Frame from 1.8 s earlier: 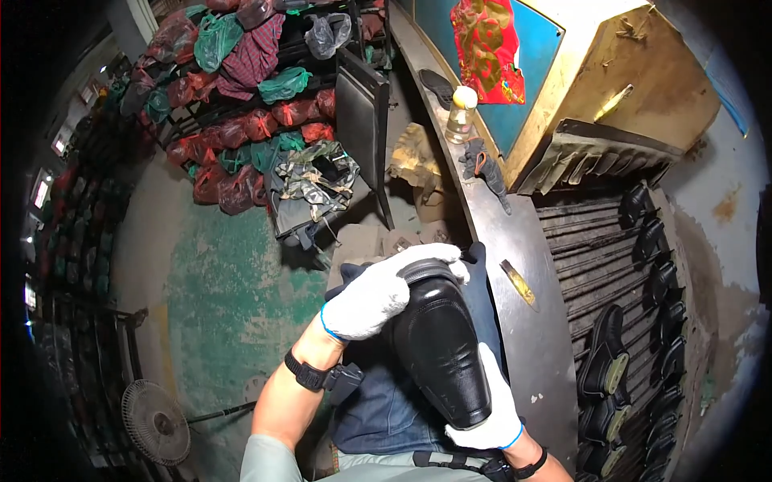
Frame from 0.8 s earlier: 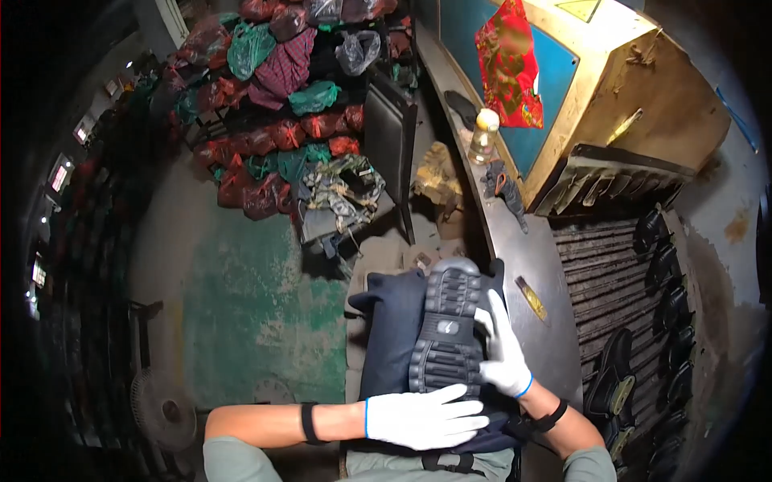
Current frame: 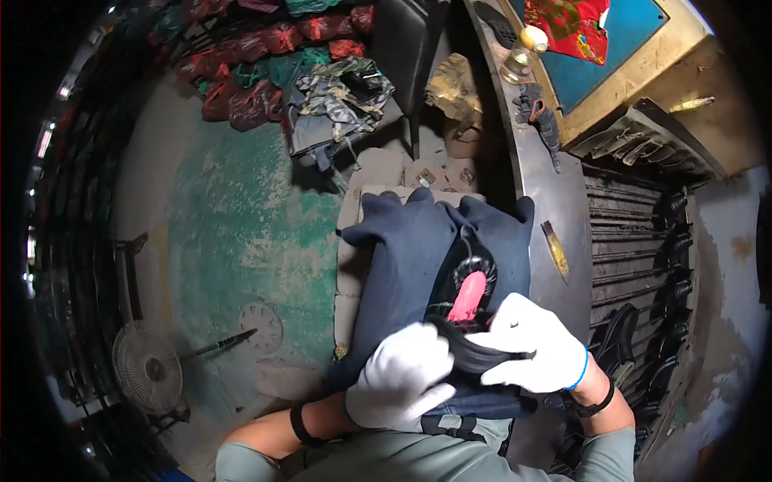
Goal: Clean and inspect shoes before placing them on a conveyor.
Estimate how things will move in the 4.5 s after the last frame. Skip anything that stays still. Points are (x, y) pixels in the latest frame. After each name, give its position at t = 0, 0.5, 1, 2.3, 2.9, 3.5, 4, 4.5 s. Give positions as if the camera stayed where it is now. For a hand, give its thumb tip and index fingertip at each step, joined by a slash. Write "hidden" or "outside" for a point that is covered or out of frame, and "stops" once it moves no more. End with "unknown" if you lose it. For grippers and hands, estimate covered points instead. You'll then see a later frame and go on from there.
black leather shoe: (468, 316) (464, 296) (449, 306) (398, 275) (476, 363) (474, 317) (450, 331) (450, 325)
yellow-handled knife: (556, 251) (556, 251) (556, 251) (556, 251) (556, 251) (556, 251) (547, 229) (545, 287)
left hand: (448, 391)/(458, 353) (454, 325)/(443, 282) (446, 303)/(430, 282) (346, 315)/(340, 280) (453, 351)/(459, 316) (381, 268)/(441, 265) (455, 388)/(412, 298) (458, 376)/(409, 300)
right hand: (485, 383)/(472, 343) (474, 338)/(487, 291) (455, 320)/(482, 283) (425, 338)/(435, 297) (522, 381)/(491, 328) (478, 395)/(502, 337) (543, 265)/(560, 233) (562, 270)/(559, 259)

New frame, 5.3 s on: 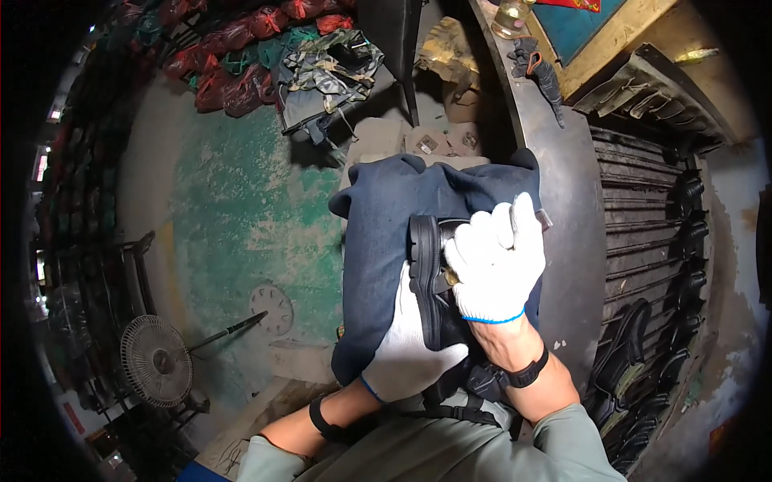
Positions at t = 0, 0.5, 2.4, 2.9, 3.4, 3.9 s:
black leather shoe: (437, 289) (444, 272) (473, 303) (481, 311) (494, 313) (578, 419)
yellow-handled knife: (489, 255) (486, 258) (568, 207) (578, 221) stops
left hand: (463, 335)/(444, 268) (442, 295)/(429, 282) (437, 265)/(436, 239) (449, 274)/(449, 241) (481, 308)/(453, 244) (505, 395)/(552, 394)
right hand: (526, 201)/(508, 242) (536, 208)/(519, 244) (555, 240)/(580, 210) (479, 289)/(525, 243) (500, 286)/(539, 250) (595, 353)/(565, 316)

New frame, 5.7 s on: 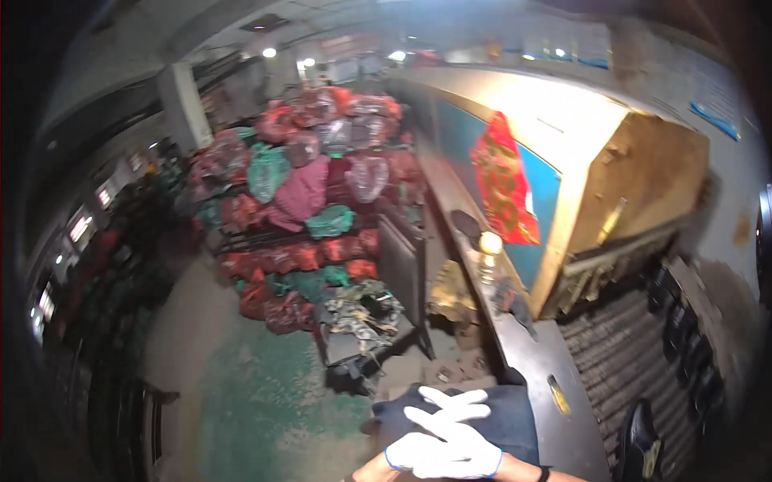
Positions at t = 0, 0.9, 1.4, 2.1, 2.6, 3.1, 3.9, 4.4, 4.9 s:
blue denim apron: (464, 422) (464, 422) (464, 422) (437, 458) (453, 460) (400, 384) (418, 395) (415, 396) (418, 387)
left hand: (428, 409)/(420, 371) (462, 413)/(462, 369) (459, 378)/(438, 350) (373, 421)/(369, 414) outside (247, 337)/(249, 331) (320, 388)/(317, 396) (321, 398)/(313, 403) (487, 355)/(485, 345)
right hand: (438, 429)/(424, 401) (480, 396)/(471, 380) (452, 377)/(451, 355) (495, 394)/(504, 368) outside (542, 332)/(542, 329) (498, 357)/(505, 357) (494, 362)/(504, 359) (478, 367)/(482, 372)

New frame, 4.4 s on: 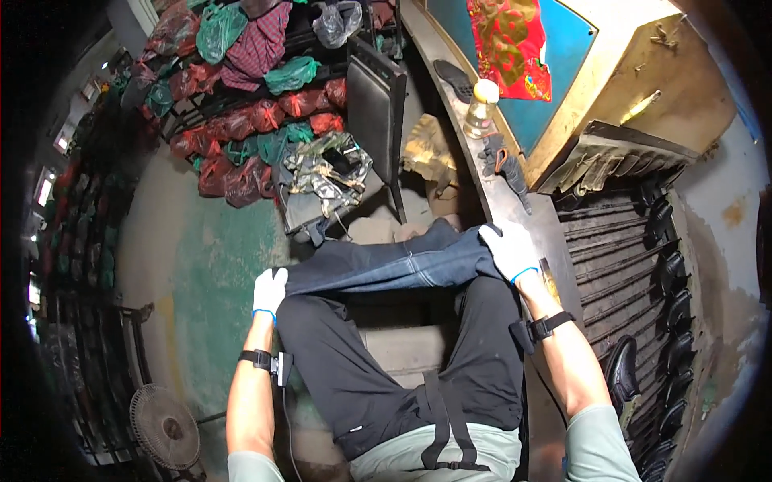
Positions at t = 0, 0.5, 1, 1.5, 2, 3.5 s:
blue denim apron: (392, 263) (424, 266) hidden hidden hidden (448, 265)
left hand: (286, 268)/(279, 275) (478, 221)/(476, 209) (588, 258)/(587, 245) (598, 267)/(596, 257) (605, 287)/(603, 279) (372, 224)/(374, 205)
right hand: (489, 230)/(499, 229) (472, 232)/(475, 240) (496, 239)/(504, 239) (553, 283)/(559, 279) (609, 344)/(611, 344) (500, 248)/(502, 252)

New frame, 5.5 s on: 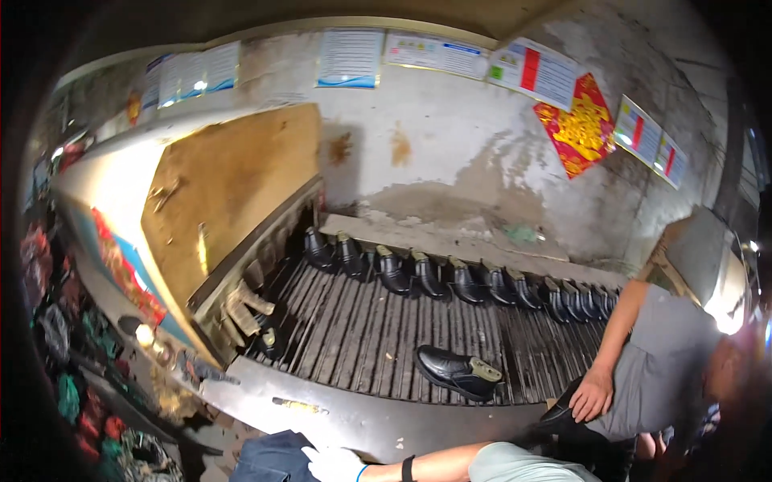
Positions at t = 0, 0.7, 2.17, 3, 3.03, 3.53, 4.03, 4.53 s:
blue denim apron: (271, 458) hidden outside outside outside outside outside outside
left hand: outside (180, 472)/(157, 454) unknown
right hand: (311, 457)/(304, 445) (293, 456)/(294, 463) (255, 427)/(253, 419) (182, 340)/(183, 333) (178, 337)/(181, 331) (180, 355)/(179, 349) (191, 385)/(194, 379) (247, 429)/(215, 421)

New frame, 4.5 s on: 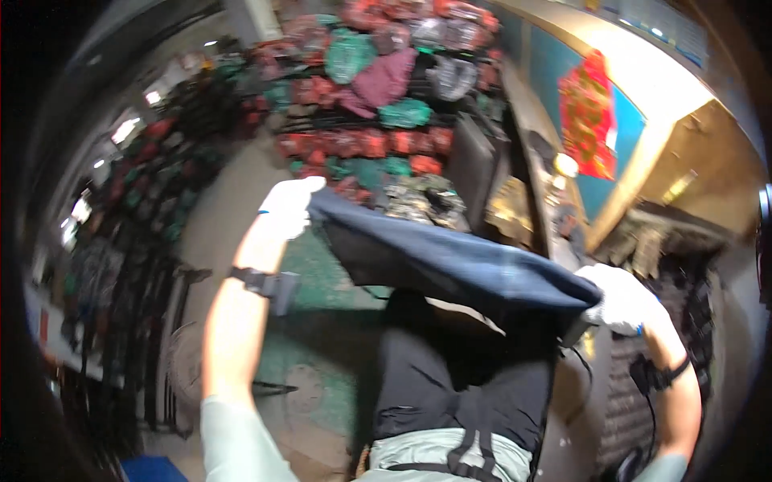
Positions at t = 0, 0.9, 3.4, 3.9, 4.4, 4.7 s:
blue denim apron: (446, 259) (429, 264) hidden hidden (557, 367) (501, 353)
left hand: (311, 181)/(318, 186) (328, 203)/(324, 217) unknown
right hand: (588, 318)/(578, 282) (593, 250)/(593, 242) unknown

